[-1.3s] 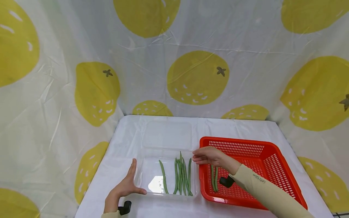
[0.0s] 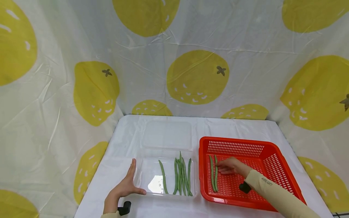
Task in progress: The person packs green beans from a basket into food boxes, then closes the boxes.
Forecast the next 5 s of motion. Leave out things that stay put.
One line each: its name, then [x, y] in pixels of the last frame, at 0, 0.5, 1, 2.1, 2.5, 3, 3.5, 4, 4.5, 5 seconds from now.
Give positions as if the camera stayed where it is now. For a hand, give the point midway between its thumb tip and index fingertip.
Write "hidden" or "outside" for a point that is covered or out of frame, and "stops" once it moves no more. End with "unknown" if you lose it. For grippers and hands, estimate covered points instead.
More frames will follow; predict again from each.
green bean: [216, 173] [216, 173] [216, 163] [176, 175] stops
green bean: [212, 173] [212, 173] [212, 173] [212, 173] [212, 173] [212, 173] [211, 173] [211, 169] [210, 162] [193, 166]
right hand: [221, 165] [219, 166] [220, 155] [204, 154] [219, 158] [220, 164] [214, 167] [216, 163] [214, 156] [197, 159]

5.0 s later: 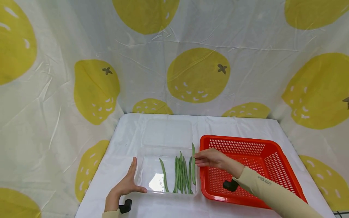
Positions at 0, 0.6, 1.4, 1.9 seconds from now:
green bean: [194, 164] [189, 174] stops
right hand: [198, 157] [196, 158] [192, 133] [194, 124]

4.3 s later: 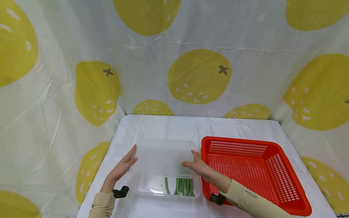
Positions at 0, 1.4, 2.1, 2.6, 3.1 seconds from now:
translucent plastic box lid: [165, 157] [164, 163] [163, 165] [163, 165] [163, 169]
left hand: [139, 152] [143, 155] [140, 158] [136, 162] [134, 166]
right hand: [191, 157] [192, 163] [192, 169] [192, 173] [190, 178]

